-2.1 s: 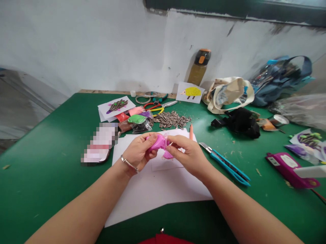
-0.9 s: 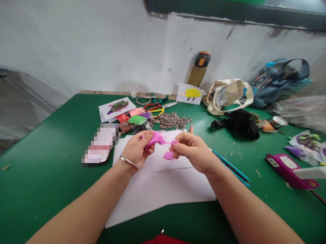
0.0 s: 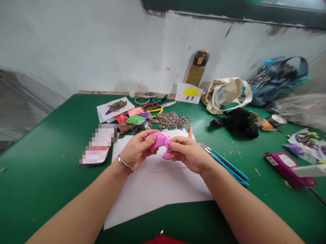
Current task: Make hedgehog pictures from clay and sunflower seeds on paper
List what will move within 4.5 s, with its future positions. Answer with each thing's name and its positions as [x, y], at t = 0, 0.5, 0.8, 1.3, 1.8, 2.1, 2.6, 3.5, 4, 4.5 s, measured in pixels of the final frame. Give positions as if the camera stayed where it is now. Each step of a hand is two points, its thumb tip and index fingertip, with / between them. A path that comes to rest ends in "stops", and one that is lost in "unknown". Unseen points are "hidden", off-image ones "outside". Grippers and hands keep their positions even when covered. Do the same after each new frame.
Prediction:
bag of pink clay: [159, 140] [162, 147] [151, 136] [151, 138] [161, 137] [150, 133] [146, 135] stops
small piece of pink clay: [169, 146] [173, 144] [176, 142] [171, 142] [174, 142] [174, 140] [168, 148] [170, 151] [175, 146] [175, 151]
left hand: [158, 136]/[160, 133] [165, 144]/[167, 138] [154, 133]/[153, 129] [157, 140]/[158, 132] [165, 150]/[168, 142] [151, 137]/[155, 130] [171, 150]/[173, 152] [172, 148]/[171, 152] [177, 145]/[176, 150] [175, 147]/[176, 151]
right hand: [170, 143]/[169, 147] [169, 143]/[177, 151] [176, 135]/[172, 139] [172, 141]/[170, 141] [173, 139]/[175, 142] [174, 140]/[174, 141] [168, 144]/[170, 149] [172, 148]/[171, 152] [178, 144]/[178, 149] [178, 147]/[177, 152]

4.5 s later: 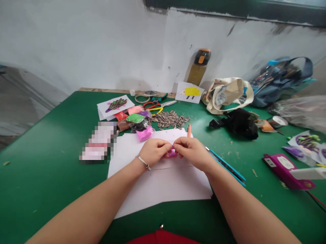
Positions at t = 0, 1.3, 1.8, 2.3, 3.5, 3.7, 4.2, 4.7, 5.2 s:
left hand: [173, 146]/[173, 150] [167, 152]/[167, 154] [166, 152]/[167, 154] stops
right hand: [176, 146]/[175, 151] [179, 145]/[172, 144] [181, 150]/[173, 149] [182, 152]/[172, 148] [187, 151]/[175, 148] stops

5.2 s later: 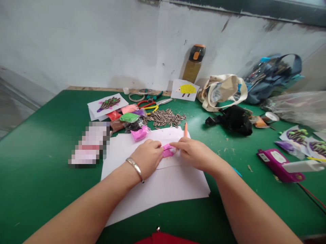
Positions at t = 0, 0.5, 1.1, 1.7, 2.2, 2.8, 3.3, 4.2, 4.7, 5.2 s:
left hand: [164, 154]/[163, 155] [164, 154]/[163, 155] [164, 154]/[163, 155] [163, 155]/[161, 158] [165, 155]/[164, 154] [158, 167]/[160, 146] [154, 159]/[158, 146] [155, 164]/[157, 148] [155, 164]/[157, 148] [155, 167]/[160, 145]
right hand: [183, 151]/[170, 148] [182, 153]/[171, 153] [182, 154]/[169, 152] [182, 154]/[168, 150] [182, 154]/[171, 152] [183, 151]/[170, 146] [178, 153]/[171, 150] [181, 157]/[163, 153] [183, 157]/[166, 153] [186, 156]/[169, 155]

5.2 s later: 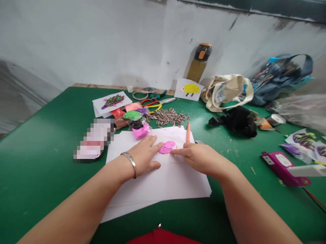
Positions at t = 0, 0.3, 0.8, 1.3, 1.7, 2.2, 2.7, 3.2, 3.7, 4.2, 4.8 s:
right hand: [188, 155]/[171, 153] [189, 156]/[172, 154] [190, 153]/[174, 152] [191, 148]/[176, 146] [186, 152]/[171, 151] [182, 151]/[169, 147] [177, 151]/[165, 149] [179, 149]/[167, 146] [184, 146]/[172, 143] [184, 147]/[173, 145] [187, 150]/[176, 149]

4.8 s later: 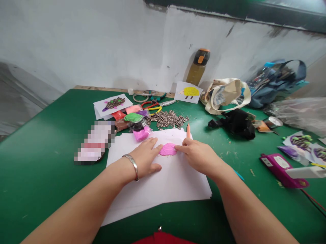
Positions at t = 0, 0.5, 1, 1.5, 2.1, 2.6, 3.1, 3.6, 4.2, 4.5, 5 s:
right hand: [187, 151]/[176, 151] [184, 152]/[173, 149] [188, 150]/[175, 147] [186, 154]/[175, 154] [186, 154]/[173, 151] [186, 153]/[174, 152] [186, 156]/[172, 156] [186, 151]/[173, 148] [186, 154]/[175, 155] [186, 155]/[172, 155] [190, 155]/[175, 154]

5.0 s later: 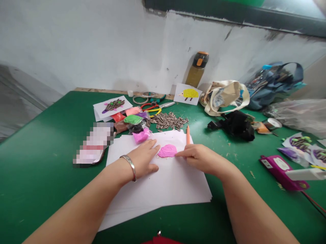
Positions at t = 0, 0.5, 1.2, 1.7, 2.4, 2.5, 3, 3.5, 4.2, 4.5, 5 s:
right hand: [190, 157]/[175, 156] [189, 156]/[175, 156] [164, 168]/[161, 153] [162, 167]/[158, 153] [165, 161]/[162, 150] [167, 159]/[163, 146] [168, 158]/[167, 144] [168, 163]/[167, 154] [169, 166]/[166, 161] [170, 167]/[163, 156] [176, 160]/[169, 149]

